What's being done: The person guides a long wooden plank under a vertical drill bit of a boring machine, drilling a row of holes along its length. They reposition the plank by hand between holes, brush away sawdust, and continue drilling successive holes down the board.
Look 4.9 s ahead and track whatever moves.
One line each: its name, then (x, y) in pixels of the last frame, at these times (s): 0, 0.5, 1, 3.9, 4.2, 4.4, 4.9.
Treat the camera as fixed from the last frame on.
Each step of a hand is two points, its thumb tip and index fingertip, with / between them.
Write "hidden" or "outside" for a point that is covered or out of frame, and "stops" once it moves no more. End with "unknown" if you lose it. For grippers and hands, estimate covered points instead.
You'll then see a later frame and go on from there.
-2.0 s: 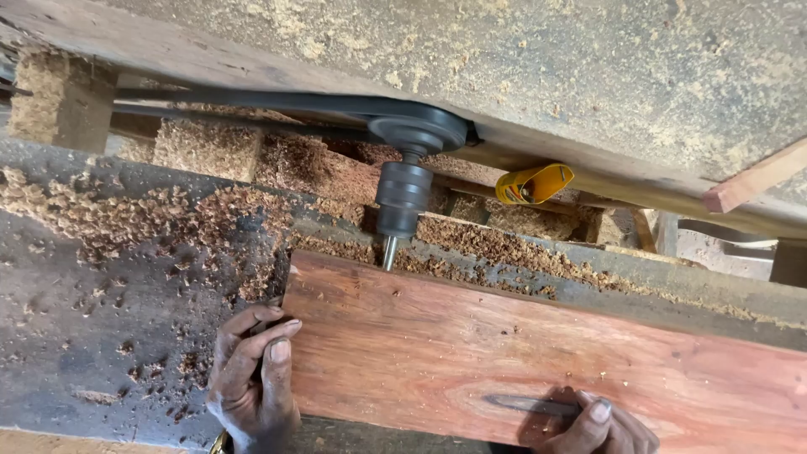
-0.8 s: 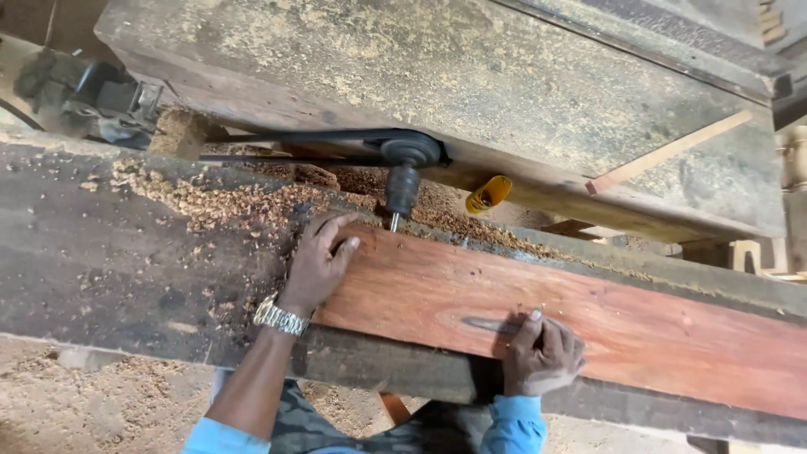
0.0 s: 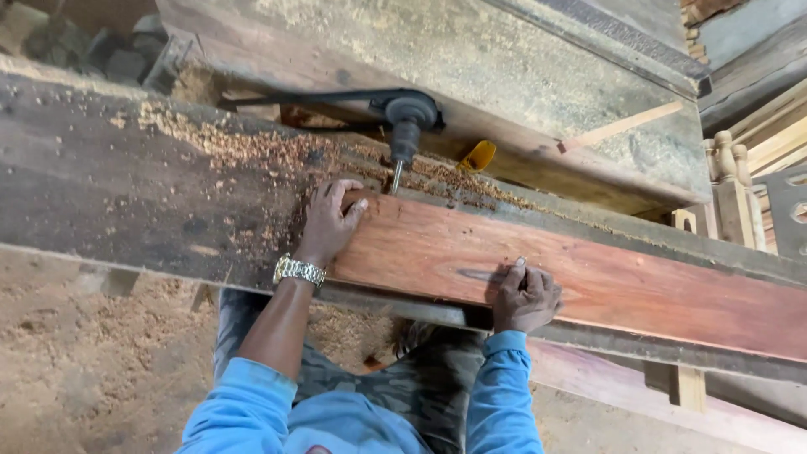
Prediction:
long reddish wooden plank: (574, 277) (575, 277) (570, 280) (495, 235) (511, 240) (533, 254) (567, 284)
left hand: (366, 205)/(358, 189) (345, 227)/(338, 210) (339, 218)/(340, 214) (347, 220)/(352, 225) (351, 213)/(354, 217) (368, 219)/(358, 204) (369, 203)/(360, 182)

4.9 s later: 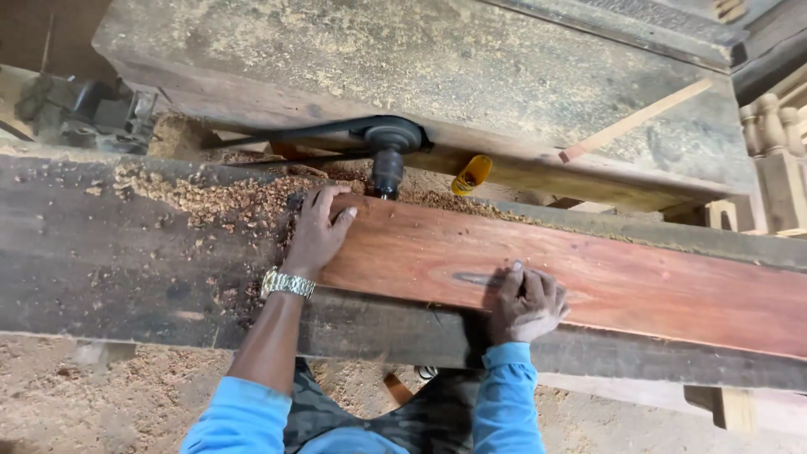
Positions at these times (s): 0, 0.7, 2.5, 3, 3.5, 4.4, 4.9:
long reddish wooden plank: (567, 279) (563, 298) (485, 239) (483, 240) (516, 253) (576, 275) (564, 279)
left hand: (356, 213)/(346, 192) (356, 257)/(342, 234) (337, 234)/(345, 238) (337, 232)/(344, 238) (340, 240)/(339, 238) (337, 216)/(339, 210) (332, 214)/(336, 208)
right hand: (518, 267)/(517, 274) (524, 295)/(524, 302) unknown

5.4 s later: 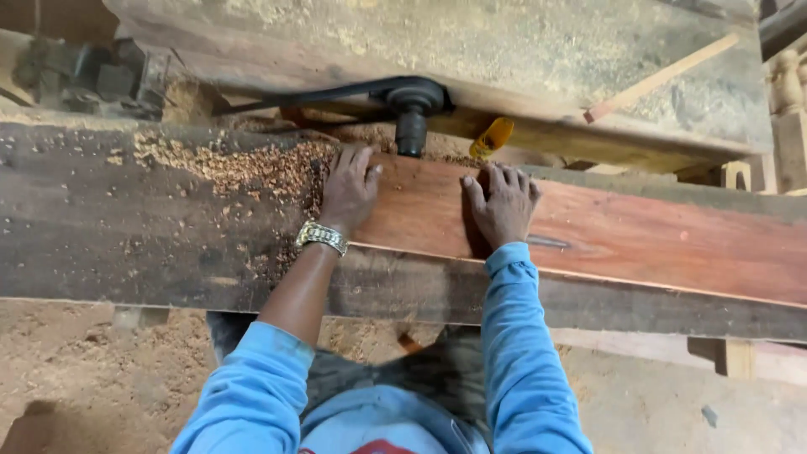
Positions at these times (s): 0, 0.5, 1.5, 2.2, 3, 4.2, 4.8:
long reddish wooden plank: (586, 232) (590, 232) (583, 265) (573, 249) (501, 248) (488, 241) (484, 243)
left hand: (382, 177)/(371, 157) (373, 176)/(365, 156) (454, 273)/(452, 237) (373, 221)/(363, 203) (381, 244)/(376, 239) stops
right hand: (466, 187)/(484, 176) (460, 185)/(477, 176) (476, 255)/(481, 239) (508, 319)/(501, 232) (523, 293)/(485, 284) (524, 277)/(475, 285) (524, 281)/(476, 287)

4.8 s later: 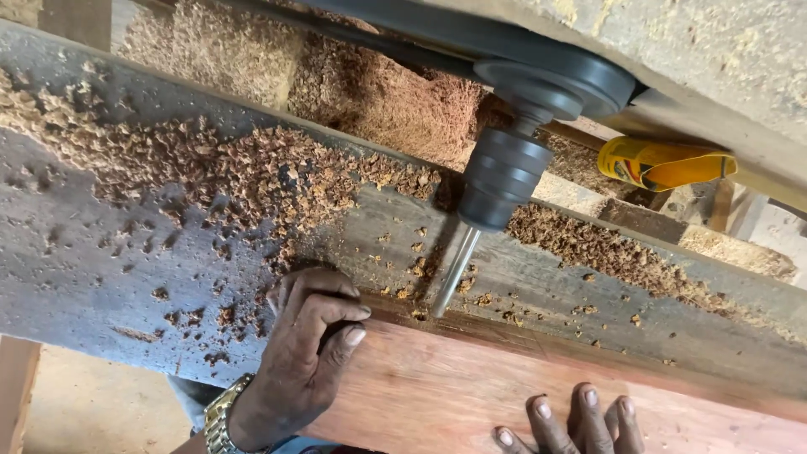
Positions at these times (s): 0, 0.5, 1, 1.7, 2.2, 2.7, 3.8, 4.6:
long reddish wooden plank: (555, 391) (553, 393) (565, 396) (570, 398) outside outside outside (626, 453)
left hand: (362, 329)/(360, 314) (363, 323)/(360, 312) (363, 327)/(362, 314) (366, 323)/(365, 312) (355, 335)/(348, 300) (321, 404)/(324, 374) (335, 376)/(336, 365) (340, 368)/(338, 359)
right hand: (576, 400)/(504, 420) (579, 401)/(508, 417) (572, 399)/(507, 424) (566, 390)/(503, 418) outside/(508, 434) (512, 436)/(523, 439) (533, 407)/(538, 400) (529, 398)/(539, 393)

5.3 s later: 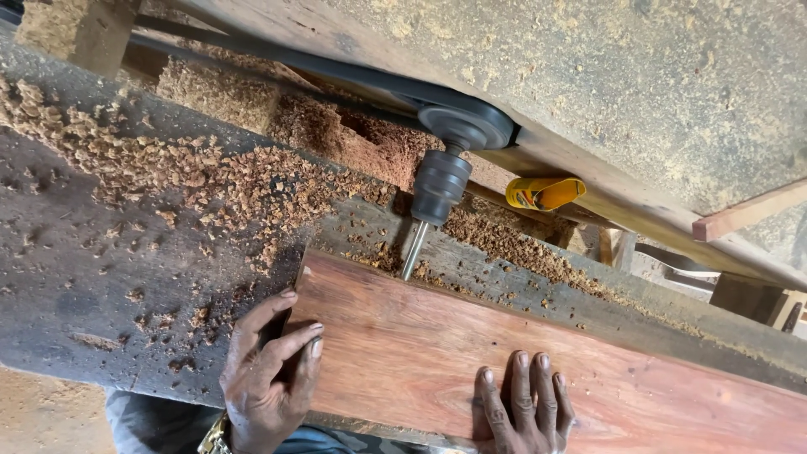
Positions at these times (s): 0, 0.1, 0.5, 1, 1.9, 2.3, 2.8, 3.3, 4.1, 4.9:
long reddish wooden plank: (549, 387) (549, 387) (547, 384) (547, 381) (539, 374) (538, 368) (539, 367) (540, 365) (542, 359) (541, 351)
left hand: (316, 339)/(315, 329) (316, 339)/(315, 328) (315, 336)/(316, 325) (316, 331)/(317, 320) (316, 320)/(317, 309) (318, 312)/(318, 306) (321, 308)/(321, 302) (320, 304)/(322, 301) (327, 299)/(327, 293) (327, 302)/(330, 290)
right hand: (470, 384)/(486, 370) (473, 381)/(486, 370) (479, 381)/(487, 368) (480, 377)/(490, 364) (484, 373)/(493, 358) (480, 375)/(490, 357) (479, 376)/(490, 354) (480, 375)/(491, 353) (484, 372)/(495, 352) (488, 371)/(498, 352)

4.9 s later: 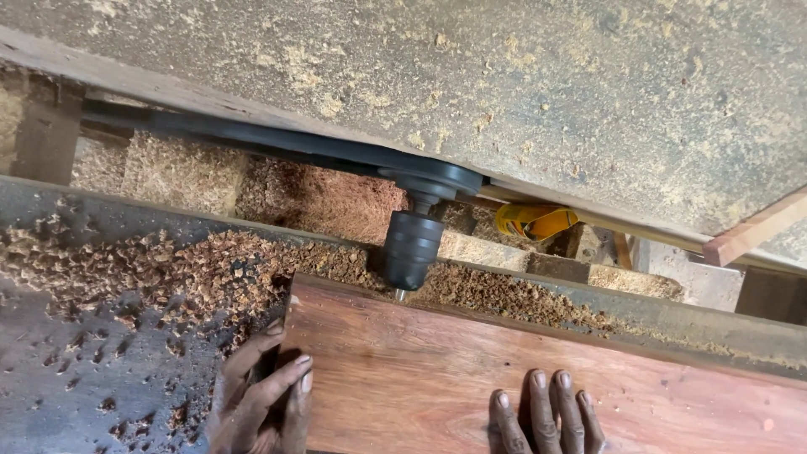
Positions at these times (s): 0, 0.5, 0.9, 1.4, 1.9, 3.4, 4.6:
long reddish wooden plank: (542, 395) (541, 390) (541, 386) (567, 399) outside outside (489, 437)
left hand: (308, 373)/(309, 361) (307, 367)/(312, 358) (314, 367)/(314, 355) (316, 351)/(314, 342) (335, 322)/(319, 271) (319, 345)/(318, 330) (310, 411)/(313, 386)
right hand: (494, 410)/(502, 390) (495, 409)/(505, 390) (495, 409)/(506, 388) (499, 391)/(506, 378) outside/(503, 413) outside/(477, 441) outside

